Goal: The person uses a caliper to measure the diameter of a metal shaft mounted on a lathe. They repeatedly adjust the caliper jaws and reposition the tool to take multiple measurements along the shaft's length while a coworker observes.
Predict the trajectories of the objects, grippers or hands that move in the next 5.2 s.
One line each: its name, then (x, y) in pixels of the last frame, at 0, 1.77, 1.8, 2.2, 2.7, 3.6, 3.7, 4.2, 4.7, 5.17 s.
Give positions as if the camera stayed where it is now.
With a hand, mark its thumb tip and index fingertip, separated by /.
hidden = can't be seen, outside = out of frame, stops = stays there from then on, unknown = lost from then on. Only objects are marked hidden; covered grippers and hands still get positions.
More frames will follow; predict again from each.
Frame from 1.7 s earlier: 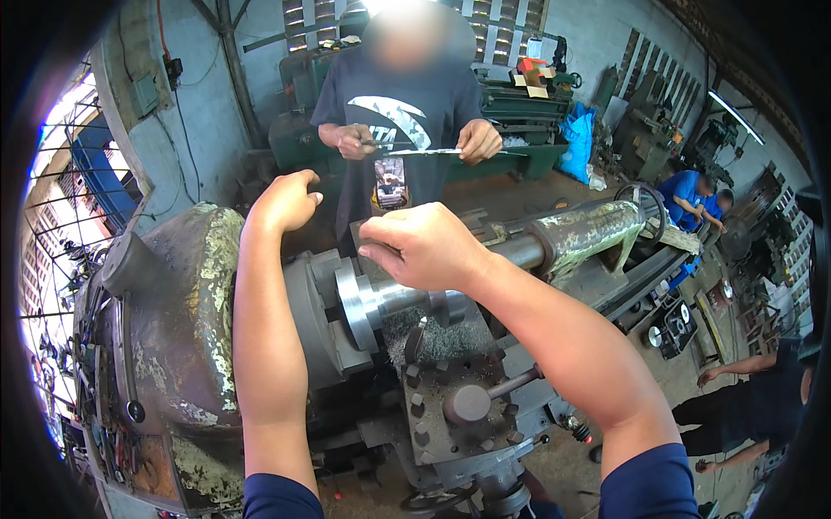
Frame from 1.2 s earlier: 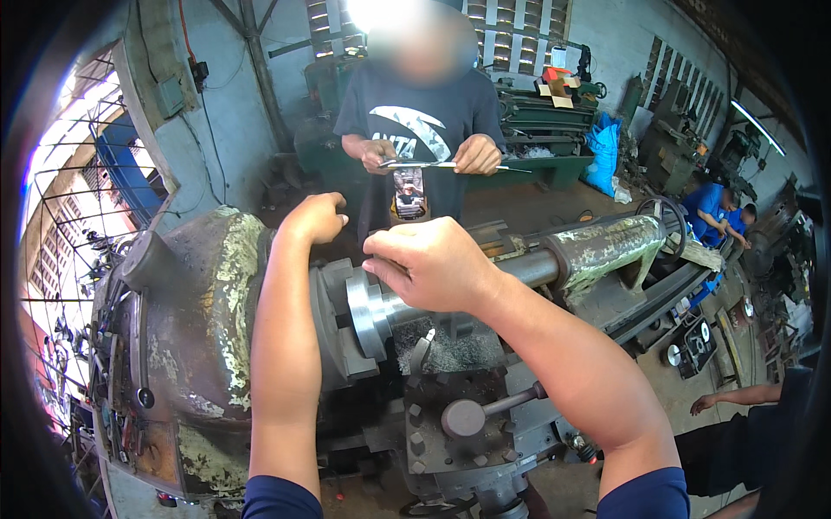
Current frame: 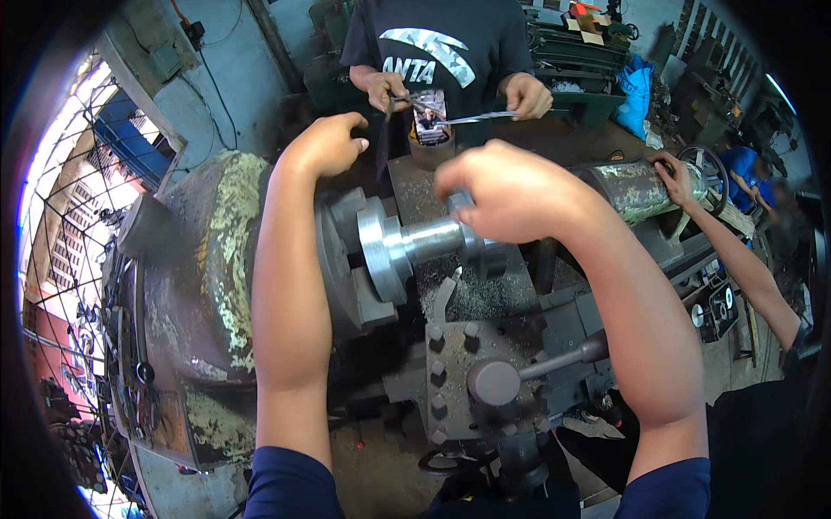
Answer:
left hand: (362, 142)/(362, 125) (350, 136)/(350, 123) (350, 136)/(351, 124) (356, 137)/(355, 125) (357, 136)/(355, 122) (344, 126)/(341, 121) (338, 117)/(336, 113) (337, 104)/(332, 98) stops
right hand: (460, 214)/(451, 198) (439, 149)/(449, 143) (436, 150)/(447, 143) (430, 168)/(440, 157) (436, 169)/(443, 157) (465, 100)/(472, 97) (491, 70)/(496, 70) (473, 81)/(477, 81) stops

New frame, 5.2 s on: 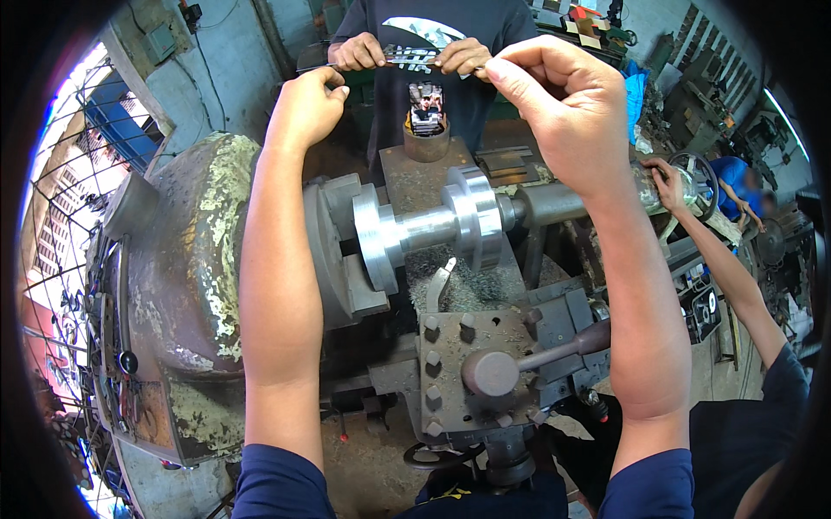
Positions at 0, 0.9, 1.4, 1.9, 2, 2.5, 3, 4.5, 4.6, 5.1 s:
left hand: (339, 89)/(335, 83) (344, 90)/(337, 82) (342, 90)/(337, 82) (348, 94)/(341, 87) (348, 93)/(341, 87) (343, 88)/(339, 84) (347, 87)/(342, 81) (392, 131)/(386, 142) (385, 143)/(379, 149) (364, 136)/(355, 124)
right hand: (489, 68)/(491, 72) (485, 77)/(488, 76) (486, 71)/(486, 75) (465, 104)/(473, 104) (455, 121)/(462, 118) (459, 117)/(464, 119) (462, 115)/(467, 115) (471, 100)/(475, 105) (468, 101)/(473, 106) (458, 109)/(463, 111)

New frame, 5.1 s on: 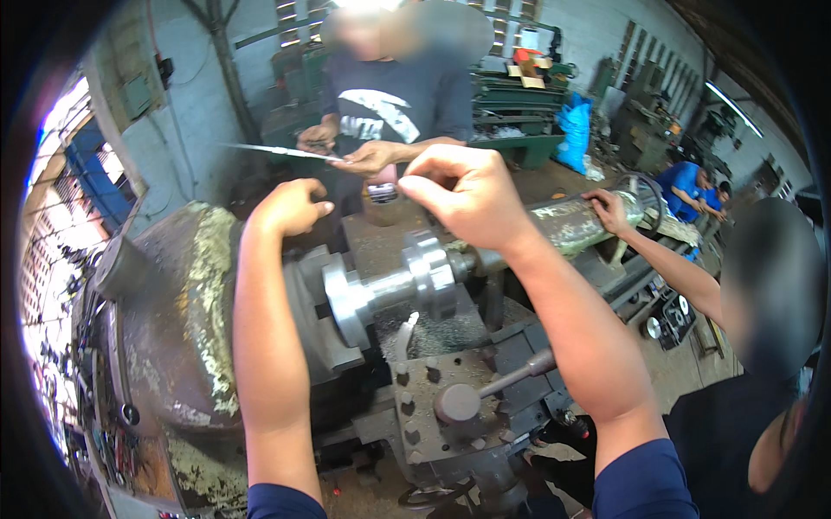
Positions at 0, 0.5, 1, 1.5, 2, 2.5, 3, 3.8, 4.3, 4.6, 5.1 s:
left hand: (328, 209)/(319, 196) (323, 208)/(319, 196) (333, 209)/(322, 200) (335, 209)/(325, 198) (336, 211)/(327, 198) (335, 211)/(327, 198) (333, 208)/(324, 193) (332, 209)/(322, 195) (322, 209)/(316, 195) (323, 206)/(318, 190) (311, 196)/(311, 184)
right hand: (404, 186)/(409, 187) (404, 177)/(404, 173) (412, 183)/(418, 182) (412, 184)/(416, 183) (413, 181)/(417, 180) (413, 181)/(417, 181) (439, 137)/(473, 89) (405, 212)/(404, 182) (508, 113)/(579, 109) (502, 115)/(562, 99) (414, 164)/(416, 155)

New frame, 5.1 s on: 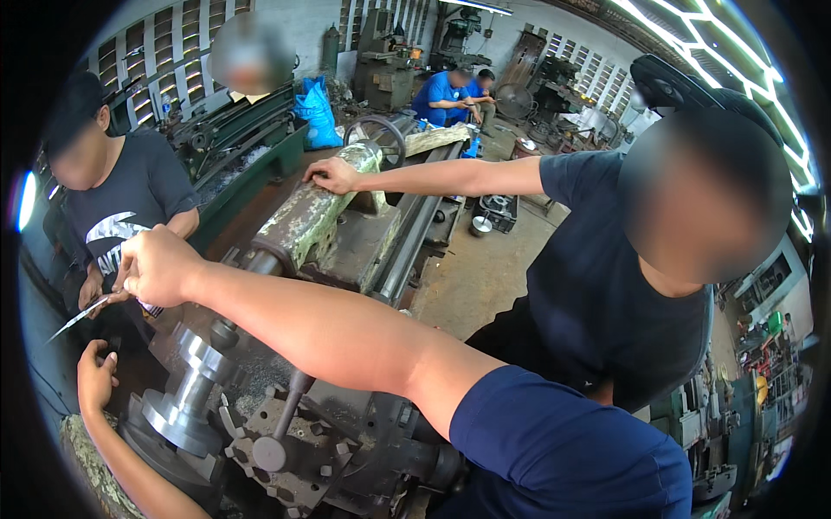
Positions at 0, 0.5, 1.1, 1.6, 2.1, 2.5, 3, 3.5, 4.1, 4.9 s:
left hand: (111, 355)/(106, 344) (109, 355)/(104, 344) (123, 357)/(112, 346) (122, 356)/(111, 343) (113, 322)/(106, 308) unknown
right hand: (131, 285)/(130, 275) (131, 291)/(127, 284) (134, 297)/(131, 280) (139, 304)/(136, 288) (146, 295)/(141, 281) (161, 237)/(161, 230) (173, 204)/(175, 197) (164, 241)/(164, 232) (138, 303)/(135, 290) (134, 313)/(132, 303)

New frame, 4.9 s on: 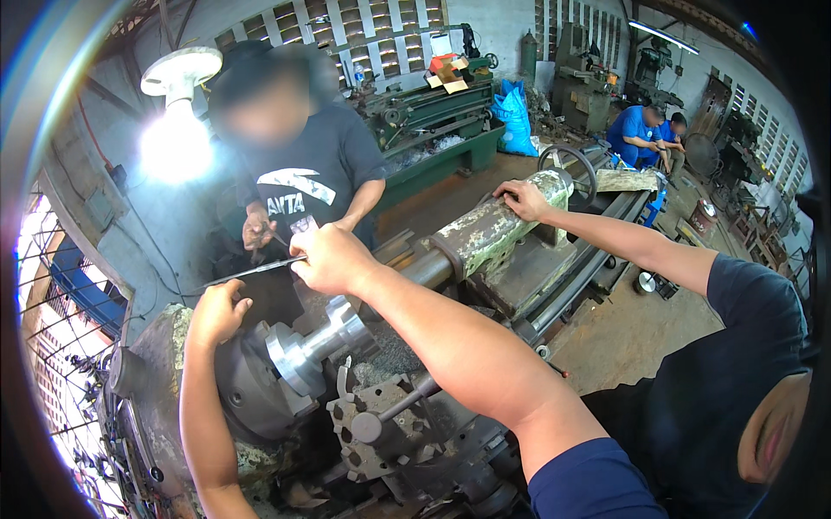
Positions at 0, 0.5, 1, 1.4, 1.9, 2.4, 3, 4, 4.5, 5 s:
left hand: (246, 301)/(240, 289) (227, 286)/(220, 277) (226, 283)/(219, 273) (225, 284)/(218, 274) (230, 289)/(223, 280) (236, 295)/(229, 283) (235, 296)/(229, 277) stops
right hand: (296, 263)/(297, 253) (318, 229)/(321, 219) (321, 227)/(321, 218) (318, 232)/(319, 224) (322, 237)/(324, 227) (331, 244)/(331, 236) (340, 256)/(339, 244) (333, 247)/(335, 237) (333, 249)/(333, 235) (304, 300)/(288, 291)

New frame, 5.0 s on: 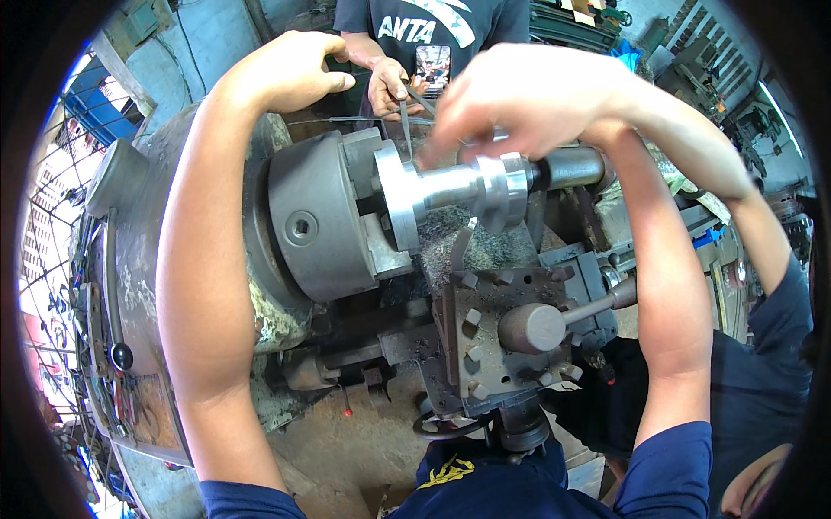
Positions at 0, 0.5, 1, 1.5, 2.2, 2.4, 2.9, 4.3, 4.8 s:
steel vernier caliper: (413, 119) (413, 119) (413, 119) (413, 119) (413, 119) (413, 119) (413, 119) (413, 119) (568, 159)
left hand: (346, 77)/(340, 54) (369, 139)/(381, 130) (362, 144)/(372, 135) (327, 103)/(323, 96) (329, 101)/(324, 77) (328, 102)/(325, 77) (329, 102)/(325, 77) (338, 104)/(318, 96) (407, 99)/(447, 9)
right hand: (477, 121)/(452, 100) (524, 150)/(502, 140) (522, 140)/(505, 131) (524, 143)/(506, 135) (518, 148)/(505, 140) (519, 148)/(505, 137) (520, 149)/(504, 137) (564, 43)/(558, 49) (617, 108)/(603, 112)

